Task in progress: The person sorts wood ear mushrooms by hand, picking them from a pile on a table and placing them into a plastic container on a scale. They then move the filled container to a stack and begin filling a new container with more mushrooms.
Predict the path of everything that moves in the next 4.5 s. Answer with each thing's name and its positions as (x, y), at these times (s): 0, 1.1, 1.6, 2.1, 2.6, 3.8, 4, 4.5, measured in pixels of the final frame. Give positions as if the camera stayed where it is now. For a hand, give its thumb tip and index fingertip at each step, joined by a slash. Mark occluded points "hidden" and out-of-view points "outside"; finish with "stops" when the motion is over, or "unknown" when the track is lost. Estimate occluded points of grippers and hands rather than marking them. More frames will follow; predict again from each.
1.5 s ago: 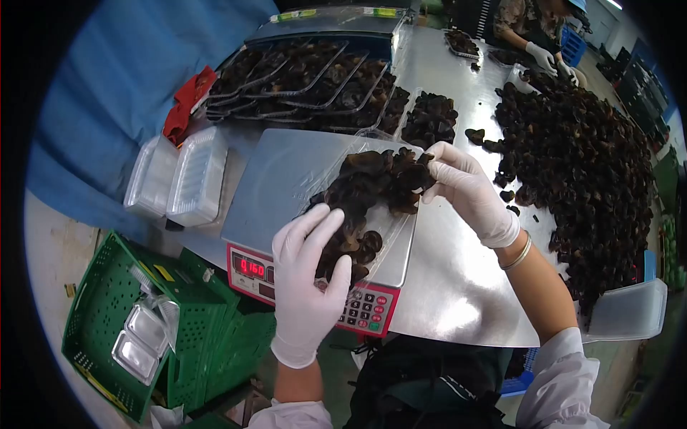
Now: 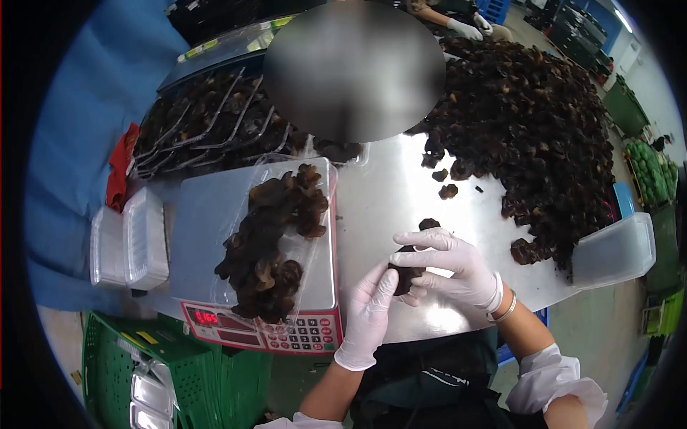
left hand: (396, 270)/(411, 255) (436, 300)/(439, 289) (437, 300)/(438, 291) (437, 298)/(440, 287) (438, 297)/(442, 288) (402, 289)/(410, 284) (404, 288)/(412, 282) (416, 288)/(421, 283)
right hand: (415, 284)/(394, 267) (382, 249)/(366, 204) (288, 277)/(259, 261) (260, 173)/(267, 181) (273, 171)/(276, 184) (429, 296)/(420, 266) (443, 268)/(456, 228) (468, 165)/(464, 151)

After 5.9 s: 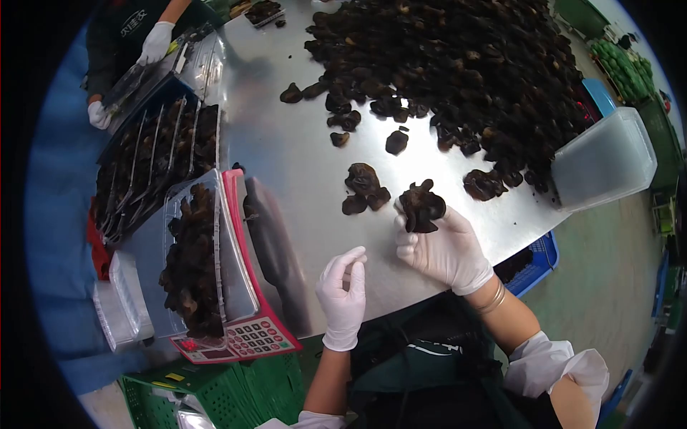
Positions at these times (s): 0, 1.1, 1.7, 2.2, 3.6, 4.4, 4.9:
small handful of wood ear mushrooms: (421, 206) (410, 209) (354, 265) (346, 279) (335, 295) hidden hidden
left hand: (358, 261)/(360, 250) (360, 261)/(363, 252) (343, 261)/(354, 242) (330, 255)/(352, 244) (317, 279)/(329, 269) (128, 271)/(127, 252) (165, 207)/(165, 181)
right hand: (435, 204)/(402, 201) (418, 220)/(413, 198) (369, 185)/(361, 169) (372, 210)/(363, 185) (310, 214)/(305, 177) (416, 239)/(440, 200) (525, 273)/(548, 252)

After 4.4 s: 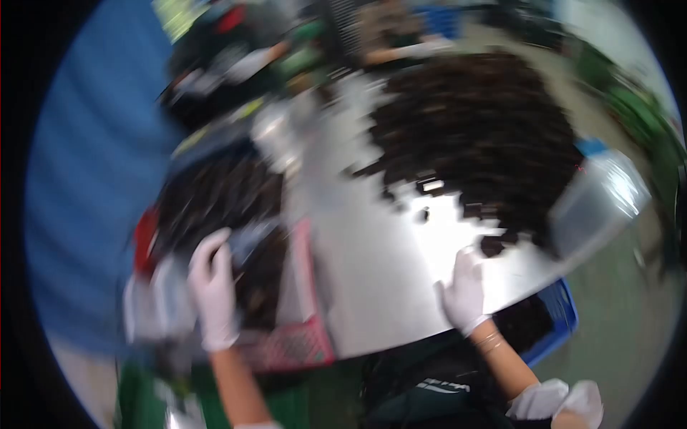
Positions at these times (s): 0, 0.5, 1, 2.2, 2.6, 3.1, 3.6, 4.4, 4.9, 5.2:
left hand: (222, 251)/(225, 240) (254, 224)/(255, 208) (258, 230)/(255, 205) (430, 315)/(429, 310) (432, 316)/(430, 308) (434, 318)/(432, 310) (434, 319)/(429, 319) (435, 324)/(428, 323) (336, 345)/(338, 336) (301, 353)/(302, 343)
right hand: (439, 284)/(459, 255) (530, 315)/(550, 296) (534, 308)/(540, 302) (471, 270)/(480, 291) (298, 237)/(291, 227) (254, 228)/(238, 233) (247, 266)/(231, 263) (556, 303)/(557, 294) (363, 298)/(352, 292) (293, 299)/(280, 297)

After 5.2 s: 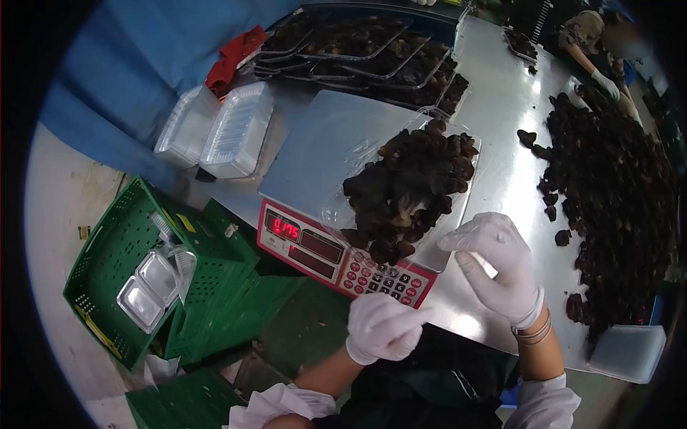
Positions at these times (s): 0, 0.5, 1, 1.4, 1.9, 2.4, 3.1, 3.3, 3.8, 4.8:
clear plastic tray of mushrooms: (408, 190) (408, 190) (408, 190) (408, 190) (408, 190) (408, 190) (440, 194) (440, 162) (359, 19) (359, 27)
left hand: (416, 322)/(428, 312) (386, 215)/(361, 170) (345, 224)/(337, 189) (244, 178)/(250, 159) (294, 131)/(301, 115) (316, 119)/(326, 101) (409, 165)/(408, 164) (409, 132)/(408, 132) (340, 7)/(343, 10) (248, 114)/(247, 116)
right hand: (459, 257)/(449, 246) (400, 162)/(389, 123) (506, 101)/(473, 100) (518, 200)/(526, 236) (507, 216)/(514, 256) (505, 220)/(513, 260) (478, 227)/(475, 234) (479, 183)/(478, 193) (392, 13)/(390, 19) (580, 332)/(572, 322)

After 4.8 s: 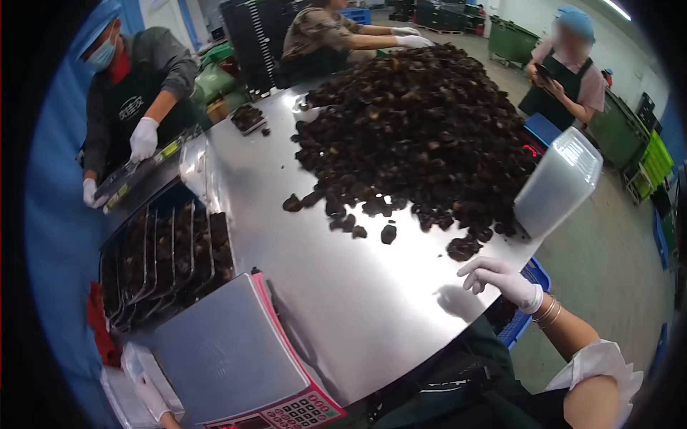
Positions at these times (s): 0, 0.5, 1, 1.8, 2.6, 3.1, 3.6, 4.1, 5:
empty clear plastic tray: (145, 375) (146, 374) (133, 371) (245, 358) (246, 372) stops
large brown wood ear mushroom: (463, 249) (463, 249) (463, 249) (463, 249) (463, 249) (463, 249) (463, 249) (463, 249) (384, 309)
oblong dark wood ear mushroom: hidden hidden hidden hidden hidden (441, 299) (410, 303) stops
left hand: (143, 370)/(145, 371) (138, 368)/(140, 375) (115, 366)/(115, 370) (266, 381)/(253, 371) (405, 301)/(395, 275) (388, 310)/(376, 289) (379, 308)/(369, 292) (379, 311)/(371, 297) (366, 316)/(360, 314)
right hand: (475, 273)/(461, 275) (491, 295)/(475, 298) (419, 288)/(427, 252) (477, 241)/(486, 211) (440, 289)/(434, 261) (435, 315)/(431, 281) (433, 271)/(427, 260) (480, 294)/(475, 287) (433, 304)/(427, 300)

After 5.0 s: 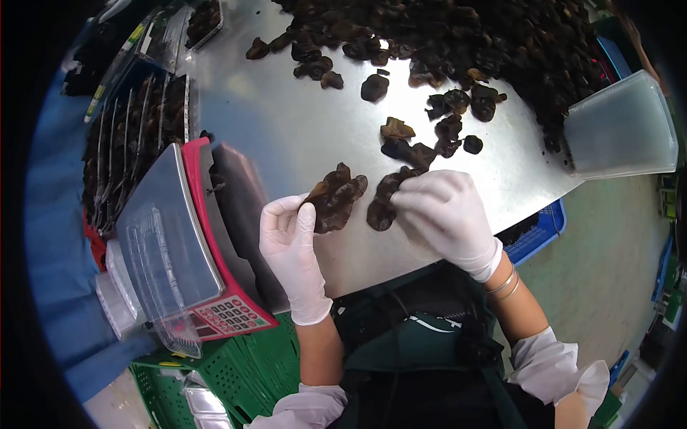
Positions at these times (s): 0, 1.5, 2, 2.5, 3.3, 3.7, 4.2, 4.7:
small wood ear mushroom scrap: hidden (434, 111) (569, 171) hidden hidden hidden hidden hidden
small dark wood ear mushroom: hidden (408, 141) (408, 141) (452, 139) hidden hidden hidden hidden
left hand: (305, 206)/(298, 201) (312, 196)/(302, 178) (315, 198)/(309, 180) (315, 197)/(310, 181) stops
right hand: (412, 210)/(403, 201) (441, 114)/(428, 100) (566, 186)/(563, 167) (457, 151)/(445, 131) (505, 179)/(526, 147) (437, 78)/(443, 58) (431, 191)/(428, 141) (422, 166)/(431, 118)

